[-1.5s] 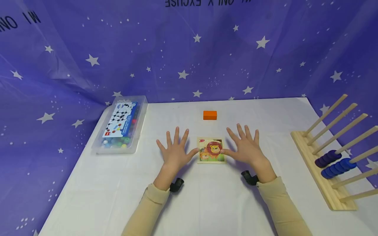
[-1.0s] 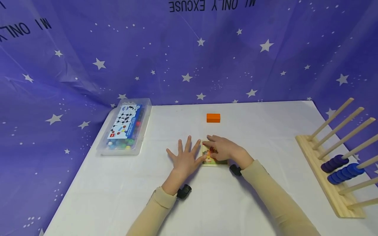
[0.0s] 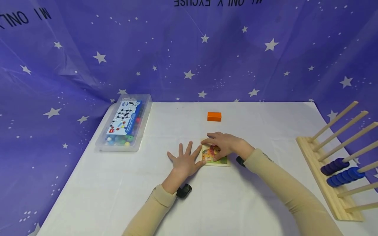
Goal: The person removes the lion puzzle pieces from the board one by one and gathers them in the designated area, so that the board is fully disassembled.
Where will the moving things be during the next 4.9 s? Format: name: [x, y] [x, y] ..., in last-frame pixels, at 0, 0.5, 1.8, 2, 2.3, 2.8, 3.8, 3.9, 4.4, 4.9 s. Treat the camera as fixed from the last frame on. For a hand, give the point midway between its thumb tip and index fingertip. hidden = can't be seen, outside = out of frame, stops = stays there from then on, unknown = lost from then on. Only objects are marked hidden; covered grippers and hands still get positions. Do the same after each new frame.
cream puzzle piece with pink-red mark: [206, 144] [206, 143] [206, 143] [206, 143] [206, 142] [206, 142] [207, 143] [207, 143] [208, 143] [214, 138]
right hand: [206, 152] [207, 152] [205, 150] [205, 145] [205, 144] [205, 144] [205, 142] [206, 142] [207, 144] [214, 137]

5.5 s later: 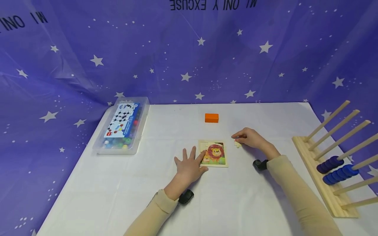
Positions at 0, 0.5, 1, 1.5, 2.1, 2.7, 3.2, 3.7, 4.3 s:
puzzle piece with top of lion's mane: [213, 146] [213, 146] [213, 146] [212, 143] [212, 143] [214, 141] [219, 139] [248, 139] [249, 141]
right hand: [234, 139] [222, 140] [211, 148] [213, 149] [213, 148] [212, 143] [219, 138] [246, 141] [247, 144]

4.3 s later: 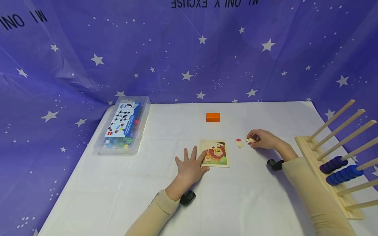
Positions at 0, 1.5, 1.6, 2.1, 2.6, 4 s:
corner puzzle piece with dark branch and mane: [221, 146] [222, 145] [222, 145] [223, 145] [223, 145] [268, 143]
right hand: [249, 143] [222, 149] [223, 149] [223, 150] [223, 149] [266, 141]

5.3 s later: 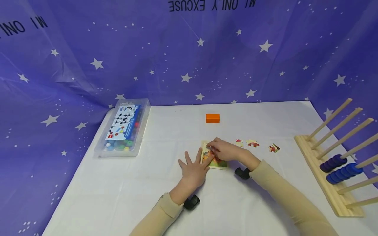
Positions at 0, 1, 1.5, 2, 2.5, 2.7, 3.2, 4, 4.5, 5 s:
puzzle piece with green and orange patches: [207, 154] [207, 152] [208, 149] [235, 147] [241, 156] stops
right hand: [210, 149] [205, 153] [205, 150] [232, 147] [239, 157] [239, 155] [221, 151] [214, 156] [214, 155] [215, 152]

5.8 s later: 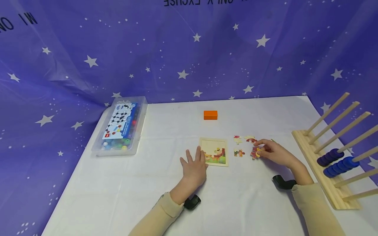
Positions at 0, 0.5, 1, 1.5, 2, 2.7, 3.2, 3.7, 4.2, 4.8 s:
puzzle piece with lion's cheek and red edge: [221, 152] [221, 152] [221, 152] [221, 152] [221, 153] [221, 152] [221, 151] [221, 151] [223, 149] [265, 151]
right hand: [255, 150] [253, 152] [242, 149] [219, 153] [219, 155] [221, 155] [221, 154] [220, 152] [223, 152] [264, 153]

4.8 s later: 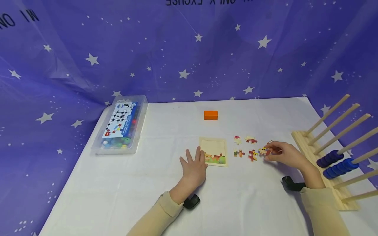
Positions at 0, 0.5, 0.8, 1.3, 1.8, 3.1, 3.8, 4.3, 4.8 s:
puzzle piece with lion's cheek and red edge: [265, 152] [271, 158] stops
right hand: [264, 153] [272, 160] [272, 161] [270, 161] [220, 160] [204, 159] [206, 158] stops

